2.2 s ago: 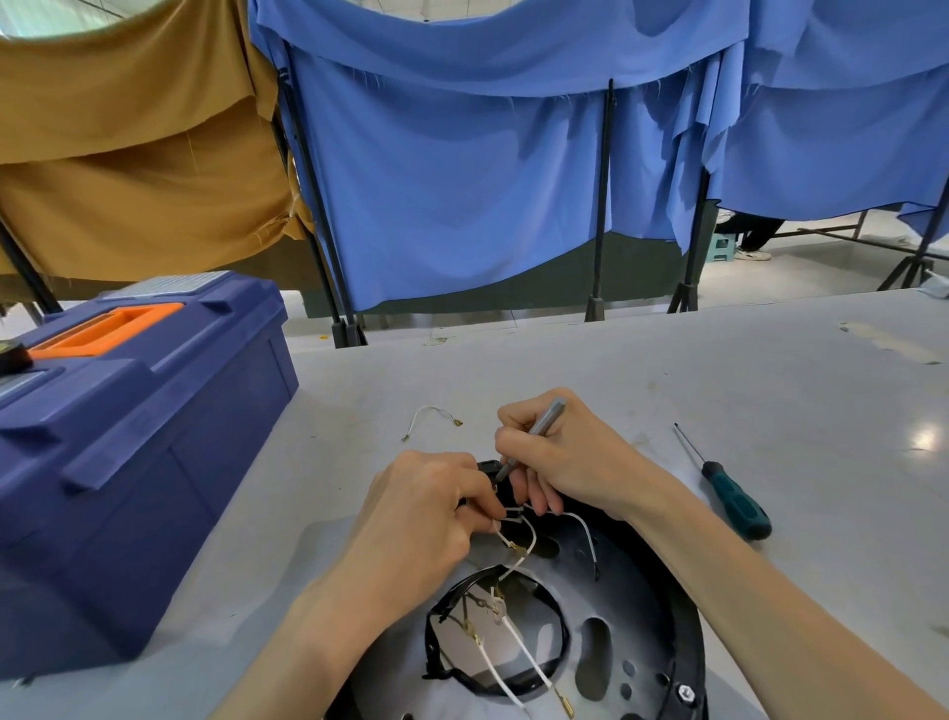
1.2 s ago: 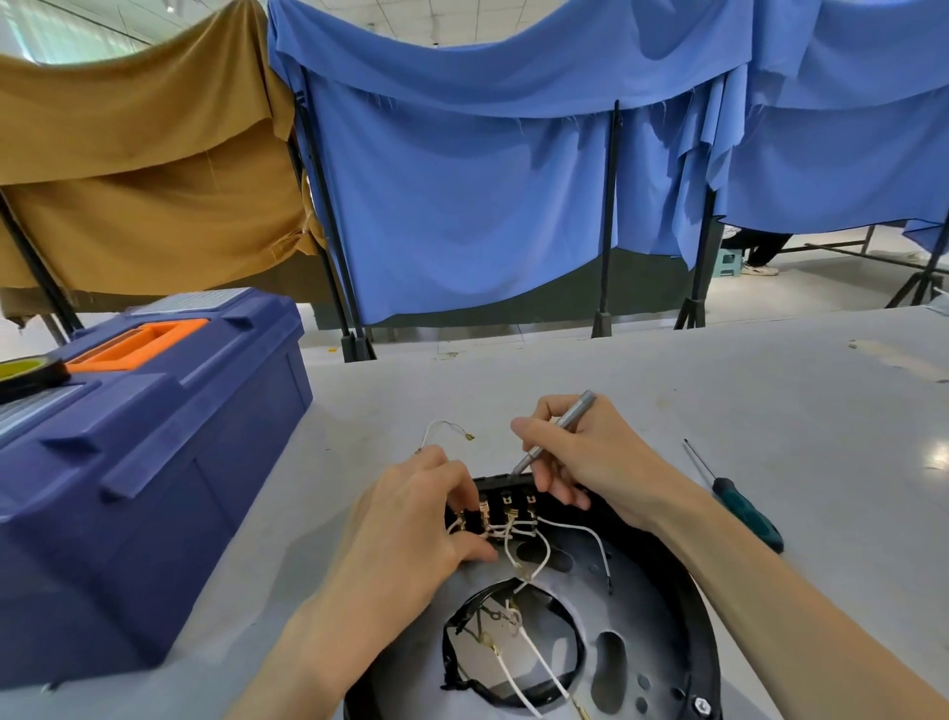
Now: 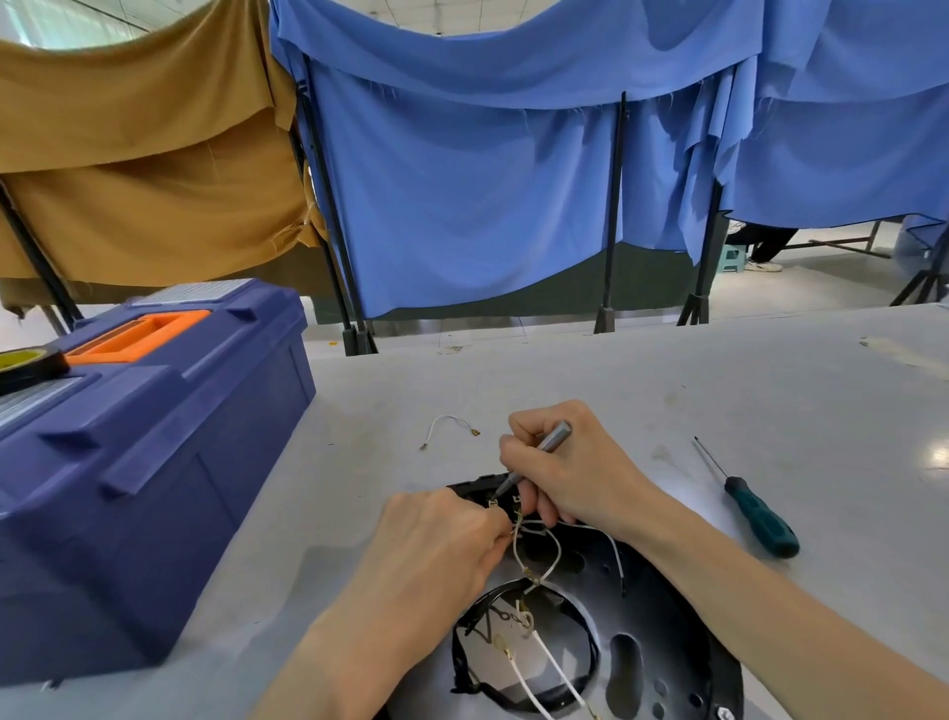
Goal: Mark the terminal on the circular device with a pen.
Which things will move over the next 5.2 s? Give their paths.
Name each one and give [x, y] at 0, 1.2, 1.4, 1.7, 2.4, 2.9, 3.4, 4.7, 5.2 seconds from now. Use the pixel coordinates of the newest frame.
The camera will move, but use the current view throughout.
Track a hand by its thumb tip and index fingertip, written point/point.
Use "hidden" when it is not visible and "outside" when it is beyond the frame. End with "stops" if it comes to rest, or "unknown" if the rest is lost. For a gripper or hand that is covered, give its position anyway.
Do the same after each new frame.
gray pen: [537, 454] [538, 450] [538, 449] [538, 455] [568, 416] [560, 427] [564, 429] [526, 450] [523, 459]
short white wire with brass terminals: [517, 546] [519, 551] [518, 548] [531, 549] [490, 452] [471, 449] [456, 447] stops
left hand: [510, 537]/[494, 545] [513, 507]/[499, 502] [513, 506]/[502, 497] [515, 511]/[508, 501] [489, 461]/[490, 459] [405, 423]/[419, 431] [386, 418]/[404, 402] [492, 502]/[472, 519] [487, 503]/[471, 529]
right hand: [507, 448]/[541, 472] [509, 449]/[536, 472] [511, 451]/[533, 476] [509, 454]/[542, 480] [536, 363]/[523, 431] [521, 397]/[518, 448] [525, 401]/[519, 451] [501, 448]/[524, 472] [495, 454]/[528, 478]

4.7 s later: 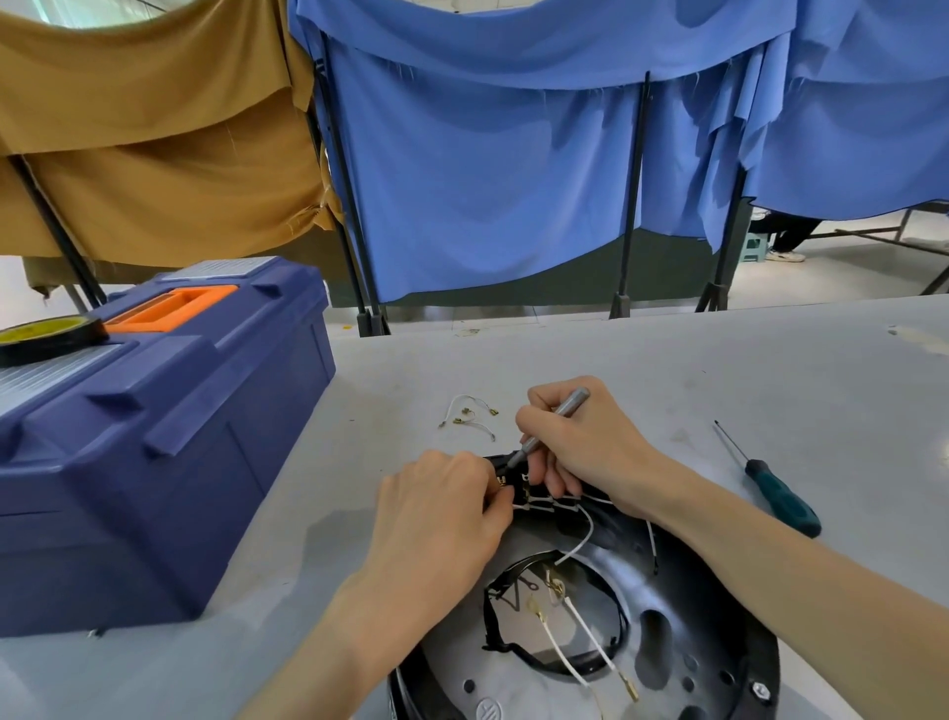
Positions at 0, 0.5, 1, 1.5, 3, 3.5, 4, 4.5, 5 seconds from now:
gray pen: [550, 425] [547, 433] [547, 431] [548, 432] [551, 431] [557, 419] [585, 407] [585, 409] [622, 421]
short white wire with brass terminals: hidden hidden hidden hidden hidden [498, 508] [443, 412] [444, 423] [444, 423]
left hand: [515, 475]/[494, 491] [511, 475]/[493, 500] [510, 478]/[498, 502] [512, 478]/[502, 498] [513, 481]/[497, 501] [514, 498]/[498, 516] [441, 416]/[445, 428] [425, 389]/[420, 392] [553, 491]/[545, 480]
right hand: [524, 423]/[549, 445] [519, 428]/[552, 452] [519, 431]/[546, 455] [519, 429]/[549, 451] [520, 429]/[550, 453] [530, 411]/[549, 441] [556, 398]/[563, 423] [557, 398]/[564, 422] [588, 404]/[608, 439]

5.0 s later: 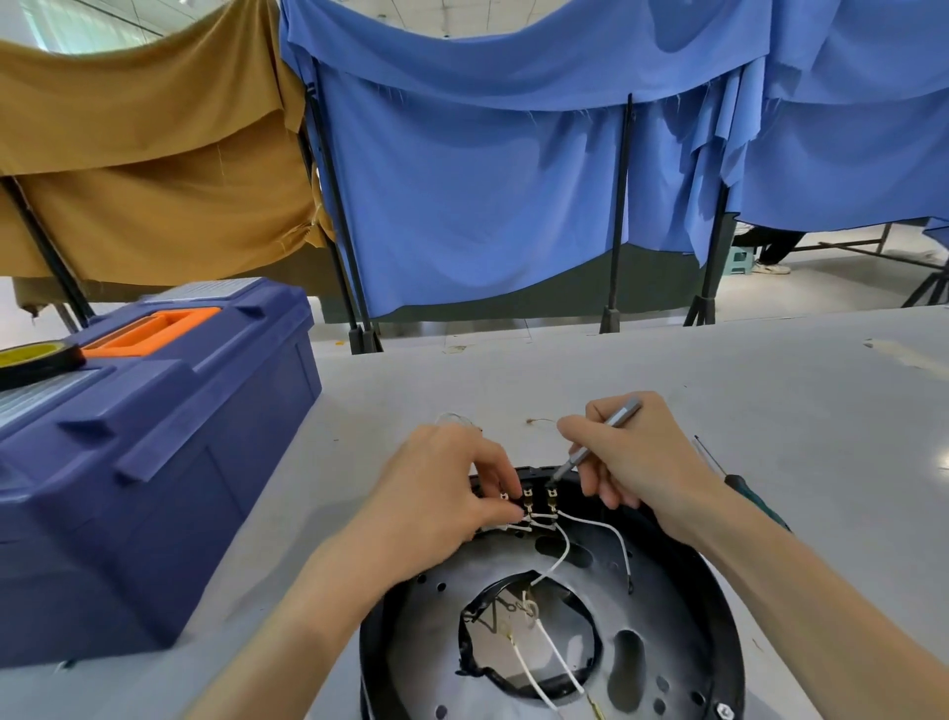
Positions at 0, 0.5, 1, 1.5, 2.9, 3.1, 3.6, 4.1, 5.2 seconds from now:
gray pen: [596, 439] [605, 438] [607, 441] [608, 447] [607, 478] [606, 483] [591, 494] [593, 481] [591, 480]
left hand: [529, 511]/[520, 500] [575, 506]/[584, 477] [549, 531]/[597, 520] [510, 514]/[564, 520] [555, 509]/[544, 535] [547, 512]/[547, 542] [551, 511]/[548, 537] [543, 516]/[548, 541] [560, 521]/[542, 535]
right hand: [563, 423]/[582, 458] [573, 420]/[593, 453] [575, 420]/[593, 451] [589, 421]/[586, 452] [592, 451]/[622, 489] [592, 453]/[626, 492] [567, 460]/[609, 501] [576, 462]/[616, 492] [579, 460]/[610, 494]

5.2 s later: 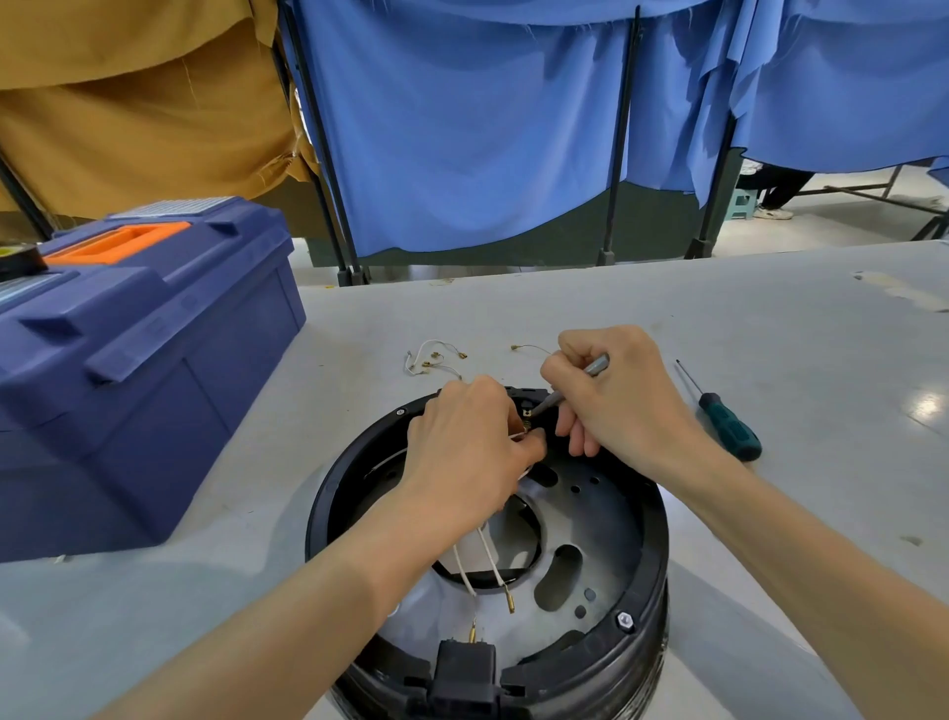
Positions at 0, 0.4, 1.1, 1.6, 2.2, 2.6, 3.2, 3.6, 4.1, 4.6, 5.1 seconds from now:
gray pen: [568, 387] [570, 381] [576, 383] [570, 374] [543, 382] stops
left hand: [537, 428]/[519, 442] [528, 430]/[512, 444] [526, 448]/[524, 451] [490, 410]/[482, 426] [503, 416]/[499, 447] [503, 413]/[499, 440] [503, 427]/[499, 438] stops
right hand: [556, 369]/[585, 399] [552, 363]/[584, 390] [563, 362]/[593, 395] [555, 353]/[586, 384] [527, 360]/[556, 388] [530, 355]/[554, 389] [527, 369]/[564, 388] stops

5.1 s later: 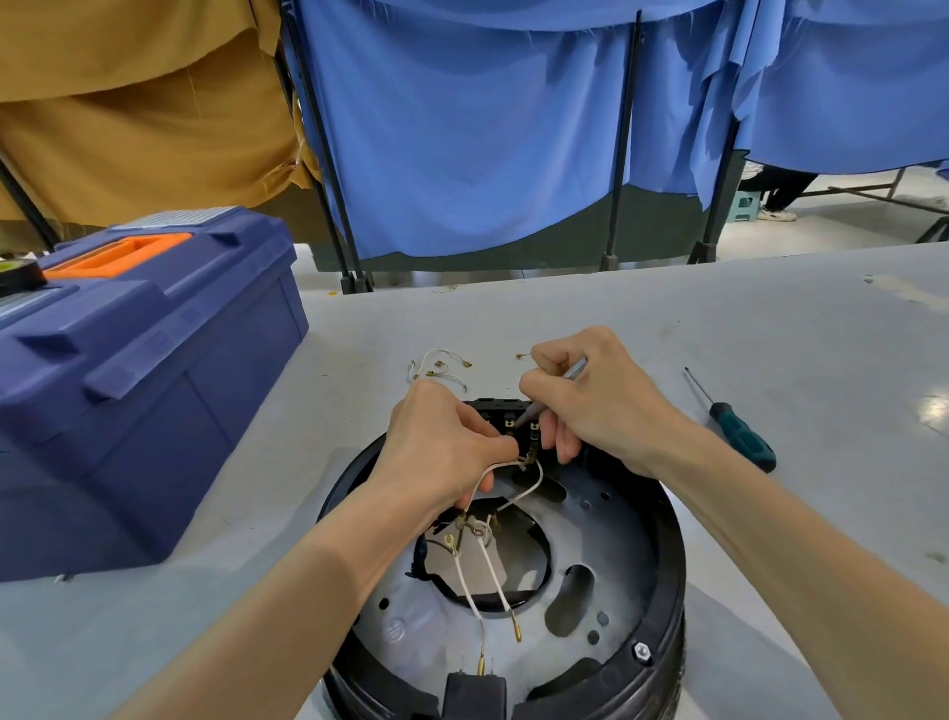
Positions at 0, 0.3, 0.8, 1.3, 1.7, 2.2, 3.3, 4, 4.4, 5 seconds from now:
gray pen: [552, 392] [554, 391] [550, 393] [553, 392] [551, 395] [558, 394] [528, 390] stops
left hand: [511, 442]/[505, 453] [518, 439]/[507, 451] [514, 439]/[508, 455] [512, 443]/[508, 454] [510, 444]/[506, 455] [509, 461]/[505, 466] [486, 431]/[484, 450] [488, 437]/[481, 461] [492, 439]/[482, 459] [487, 445]/[483, 467]
right hand: [537, 381]/[574, 396] [545, 377]/[580, 397] [537, 379]/[579, 391] [539, 378]/[578, 394] [538, 377]/[580, 392] [542, 380]/[576, 400] [513, 378]/[541, 397] [503, 375]/[534, 403] [506, 382]/[534, 405] [512, 371]/[545, 395]

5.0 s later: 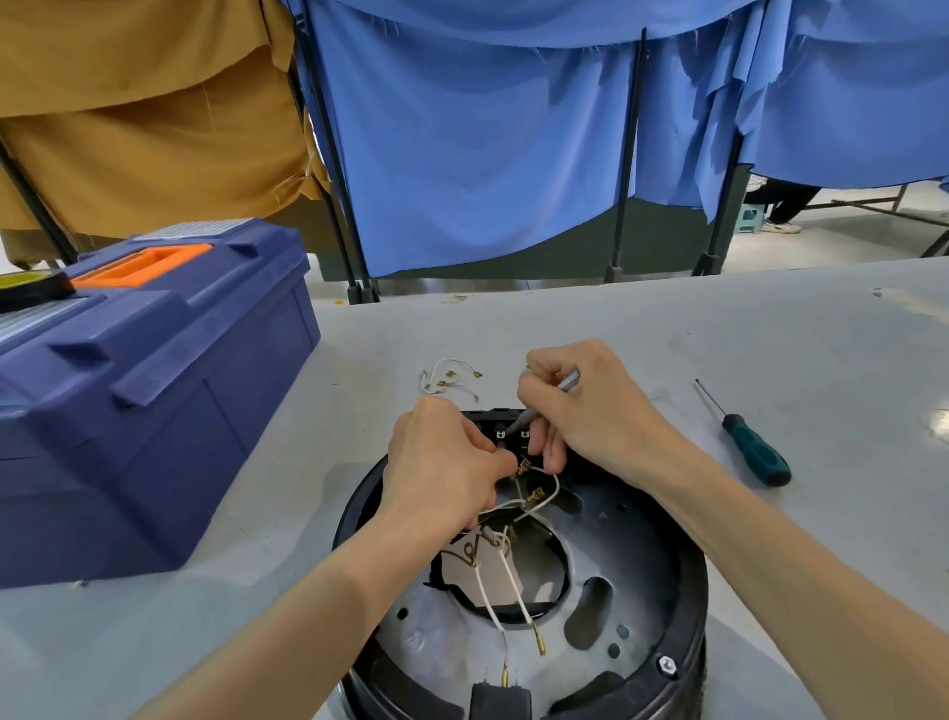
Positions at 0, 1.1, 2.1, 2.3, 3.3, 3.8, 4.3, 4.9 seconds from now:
left hand: [503, 455]/[499, 477] [505, 456]/[498, 466] [517, 457]/[489, 476] [516, 457]/[489, 472] [523, 465]/[489, 468] [491, 452]/[468, 451] [508, 453]/[501, 473] [511, 454]/[491, 476]

